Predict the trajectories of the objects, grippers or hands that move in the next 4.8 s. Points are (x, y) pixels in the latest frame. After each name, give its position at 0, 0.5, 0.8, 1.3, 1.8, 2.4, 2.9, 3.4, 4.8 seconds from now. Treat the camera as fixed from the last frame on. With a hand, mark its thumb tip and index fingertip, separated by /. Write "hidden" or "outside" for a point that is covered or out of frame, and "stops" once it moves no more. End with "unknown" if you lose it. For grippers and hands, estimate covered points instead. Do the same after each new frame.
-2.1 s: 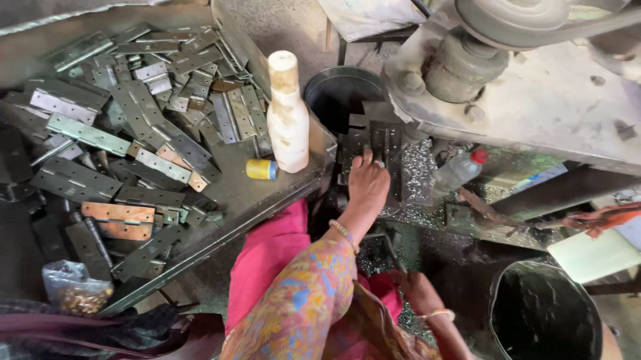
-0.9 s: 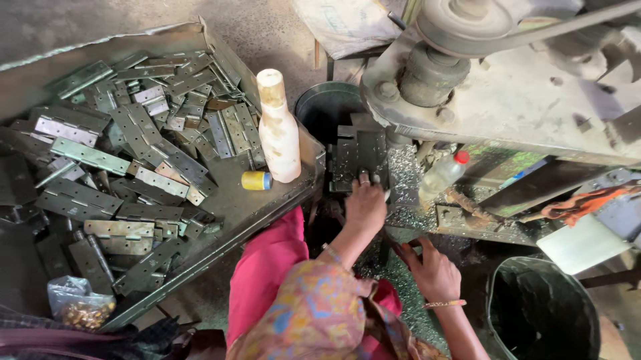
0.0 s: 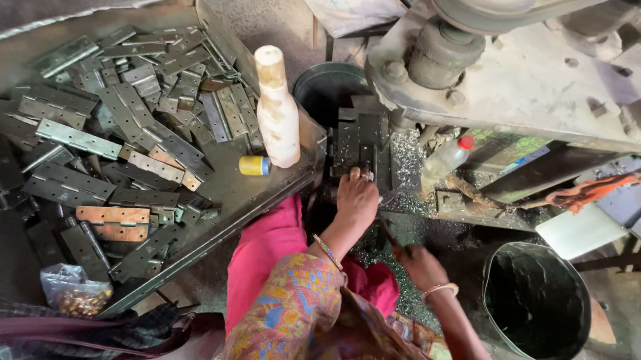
bent metal lever handle: (391, 238) (389, 253) (392, 246) (390, 250) (402, 259) (409, 233) (385, 231) (393, 239) (387, 242)
dark steel hinge: (369, 162) (371, 156) (370, 149) (368, 144) (368, 137) (368, 137) (368, 137) (368, 137) hidden
dark steel hinge: (222, 115) (222, 115) (222, 115) (222, 115) (222, 115) (225, 117) (328, 193) (365, 176) (370, 142)
left hand: (370, 199)/(366, 198) (371, 189)/(368, 191) (369, 185)/(367, 186) (366, 169)/(364, 170) (318, 193)/(309, 191) (229, 133)/(220, 133) (313, 200)/(310, 176) (369, 206)/(363, 203) (364, 178)/(363, 176)
right hand: (395, 259)/(403, 264) (391, 263)/(397, 266) (397, 266)/(406, 270) (399, 272)/(403, 273) (415, 251)/(423, 244) (424, 230)/(432, 225) (397, 228)/(408, 228) (397, 246)/(409, 236) (392, 261)/(398, 268)

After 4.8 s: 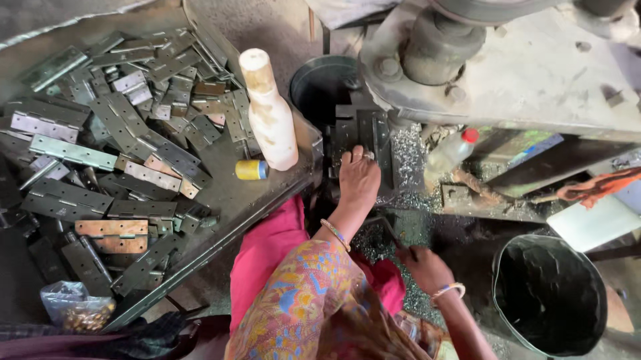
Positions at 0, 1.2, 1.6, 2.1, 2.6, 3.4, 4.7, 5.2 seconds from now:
bent metal lever handle: (395, 238) (403, 241) (405, 239) (395, 259) (393, 258) (389, 262) (401, 229) (397, 228)
dark steel hinge: (374, 138) (393, 175) (377, 179) (378, 166) (375, 160) (368, 140) (373, 131) (373, 131)
dark steel hinge: (237, 115) (237, 115) (237, 115) (237, 115) (237, 115) (237, 115) (237, 176) (372, 170)
left hand: (369, 175)/(369, 173) (394, 184)/(399, 174) (373, 200)/(366, 197) (378, 194)/(375, 190) (373, 191)/(371, 189) (368, 166)/(367, 165) (243, 188)/(243, 172) (369, 199)/(368, 194)
right hand: (400, 258)/(406, 265) (414, 228)/(421, 223) (415, 228)/(423, 225) (394, 270)/(401, 267) (390, 271)/(397, 270) (396, 277)/(399, 272) (417, 222)/(427, 223) (408, 235)/(418, 227)

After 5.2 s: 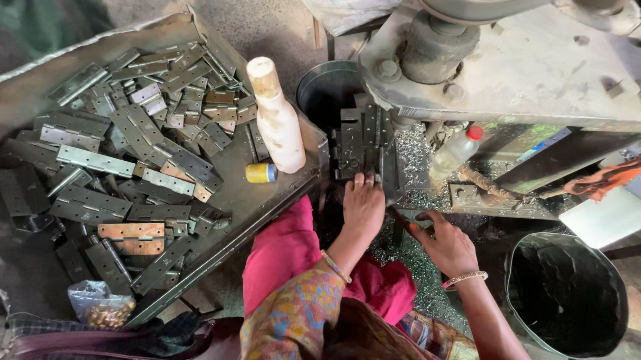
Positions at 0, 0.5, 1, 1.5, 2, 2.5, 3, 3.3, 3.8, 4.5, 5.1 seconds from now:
bent metal lever handle: (405, 223) (401, 239) (401, 234) (400, 252) (398, 255) (412, 237) (400, 234) (402, 230) (404, 241) (401, 250) (403, 243)
dark steel hinge: (378, 166) (374, 165) (377, 147) (378, 140) (376, 130) (385, 191) (379, 175) (372, 162) (378, 166) (378, 148) (376, 137)
left hand: (376, 195)/(375, 190) (374, 198)/(372, 197) (379, 186)/(376, 187) (379, 177)/(377, 176) (372, 159)/(371, 160) (376, 205)/(379, 199) (382, 198)/(371, 191) (385, 190)/(380, 190) (379, 197)/(374, 197) (381, 184)/(378, 182) (374, 175)/(375, 177)
right hand: (416, 229)/(426, 221) (407, 252)/(413, 256) (408, 257)/(418, 259) (401, 263)/(407, 263) (399, 265)/(405, 264) (418, 226)/(425, 223) (407, 237)/(421, 232) (405, 233)/(421, 222) (408, 254)/(418, 254) (402, 261)/(411, 262) (405, 261)/(410, 266)

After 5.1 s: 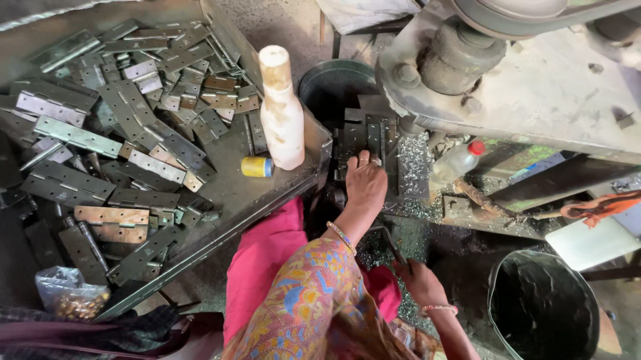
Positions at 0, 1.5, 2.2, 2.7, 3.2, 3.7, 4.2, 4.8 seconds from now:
bent metal lever handle: (395, 249) (413, 225) (405, 227) (428, 231) (411, 233) (398, 235) (394, 244) (390, 254)
dark steel hinge: (253, 134) (260, 126) (206, 148) (340, 204) (374, 191) (378, 174) (378, 166) (379, 138)
yellow spool with blue end: (256, 167) (256, 167) (241, 185) stops
left hand: (373, 179)/(374, 180) (267, 138)/(257, 134) (231, 151)/(219, 151) (330, 201)/(334, 184) (364, 177)/(359, 161) (388, 199)/(371, 182) (380, 193)/(371, 181) (379, 175)/(375, 164)
right hand: (395, 266)/(399, 272) (439, 217)/(446, 213) (423, 220)/(431, 217) (347, 243)/(361, 209) (398, 210)/(413, 183) (402, 255)/(415, 245) (401, 262)/(407, 264) (392, 267)/(398, 271)

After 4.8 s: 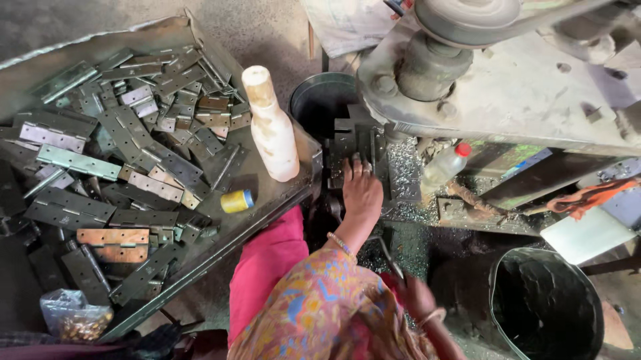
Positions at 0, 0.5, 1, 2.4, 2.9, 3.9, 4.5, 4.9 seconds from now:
bent metal lever handle: (391, 260) (387, 262) (409, 255) (399, 244) (394, 260) (408, 246) (401, 237) (392, 233)
dark steel hinge: (370, 148) (362, 141) (380, 211) (368, 163) (369, 151) (363, 143) stops
dark steel hinge: (224, 166) (224, 166) (224, 166) (224, 166) (224, 166) (223, 165) (237, 160) (348, 188)
left hand: (373, 184)/(368, 173) (364, 168)/(362, 158) (369, 229)/(371, 222) (376, 200)/(374, 203) (373, 188)/(373, 188) (243, 171)/(224, 168) (247, 174)/(237, 152) (354, 195)/(348, 185)
right hand: (394, 273)/(401, 277) (391, 273)/(394, 274) (410, 239)/(417, 232) (407, 266)/(414, 269) (397, 271)/(406, 277) (426, 235)/(434, 230) (415, 229)/(426, 227) (403, 224)/(415, 223)

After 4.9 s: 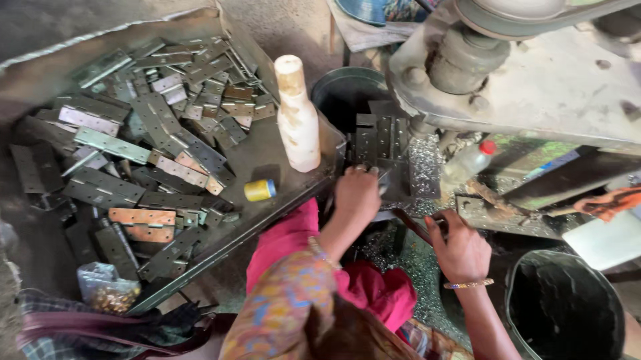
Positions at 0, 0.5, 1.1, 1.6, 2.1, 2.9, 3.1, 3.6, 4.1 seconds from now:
bent metal lever handle: (417, 228) (412, 258) (415, 252) (414, 259) (413, 253) (430, 244) (427, 243) (416, 226) (415, 244)
dark steel hinge: (377, 180) (393, 169) (397, 160) (394, 160) (399, 146) (403, 203) (415, 176) (392, 172) (392, 164)
left hand: (378, 190)/(372, 179) (399, 193)/(390, 184) (395, 193)/(391, 180) (395, 189)/(388, 184) (394, 180)/(391, 178) (390, 219)/(394, 210) (424, 181)/(427, 173) (397, 206)/(388, 195) (393, 192)/(387, 183)
right hand: (428, 220)/(439, 220) (415, 269)/(424, 263) (410, 267)/(422, 275) (413, 272)/(422, 278) (417, 264)/(424, 270) (438, 227)/(449, 221) (442, 224)/(450, 218) (430, 230)/(442, 225) (425, 262)/(436, 264)

